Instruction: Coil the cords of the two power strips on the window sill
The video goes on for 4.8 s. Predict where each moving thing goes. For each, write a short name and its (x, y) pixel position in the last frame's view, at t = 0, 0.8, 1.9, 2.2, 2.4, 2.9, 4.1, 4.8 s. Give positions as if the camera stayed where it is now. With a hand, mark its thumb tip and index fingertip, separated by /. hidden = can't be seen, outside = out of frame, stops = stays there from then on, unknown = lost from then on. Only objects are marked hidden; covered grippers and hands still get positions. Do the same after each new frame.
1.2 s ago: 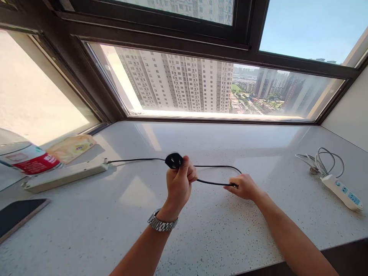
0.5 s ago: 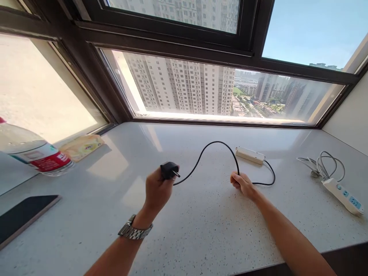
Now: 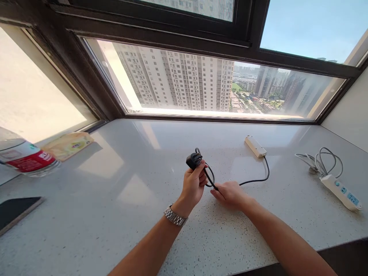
white power strip with black cord: (255, 147) (260, 163) (246, 177) (243, 186) (242, 196) (248, 207) (247, 207) (261, 203)
left hand: (205, 160)/(204, 167) (138, 151)/(130, 177) (223, 177)/(214, 190) (225, 192)/(209, 202) (224, 210)/(209, 211) (225, 195)/(211, 207) (219, 173)/(210, 163) (213, 170)/(200, 158)
right hand: (211, 191)/(218, 195) (236, 177)/(243, 183) (225, 180)/(228, 171) (227, 179)/(233, 156) (222, 190)/(225, 160) (225, 180)/(230, 182) (232, 172)/(232, 180) (235, 174)/(236, 179)

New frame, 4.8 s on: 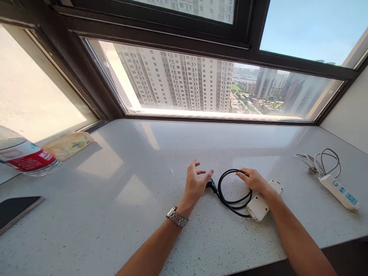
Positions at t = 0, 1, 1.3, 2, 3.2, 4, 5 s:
white power strip with black cord: (262, 203) (263, 190) (264, 190) (244, 170) (246, 169) (252, 169) (254, 168)
left hand: (214, 170)/(201, 158) (227, 195)/(221, 170) (232, 198)/(224, 165) (234, 198)/(221, 164) (217, 190)/(221, 176) (227, 196)/(225, 190) (218, 188)/(226, 172)
right hand: (236, 174)/(236, 179) (253, 171)/(258, 169) (259, 170)/(266, 164) (245, 176)/(242, 164) (225, 198)/(225, 164) (224, 180)/(228, 169) (215, 205)/(213, 189)

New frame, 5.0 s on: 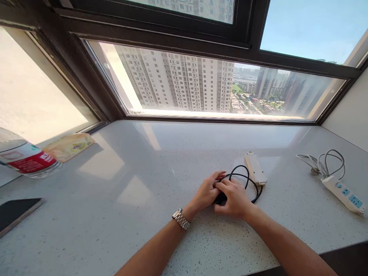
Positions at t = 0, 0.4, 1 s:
white power strip with black cord: (255, 169) (267, 156) (279, 145)
left hand: (218, 189)/(226, 173) (218, 179)/(221, 171) (221, 192)/(225, 188)
right hand: (215, 206)/(213, 191) (250, 176)/(248, 170) (223, 190)/(230, 197)

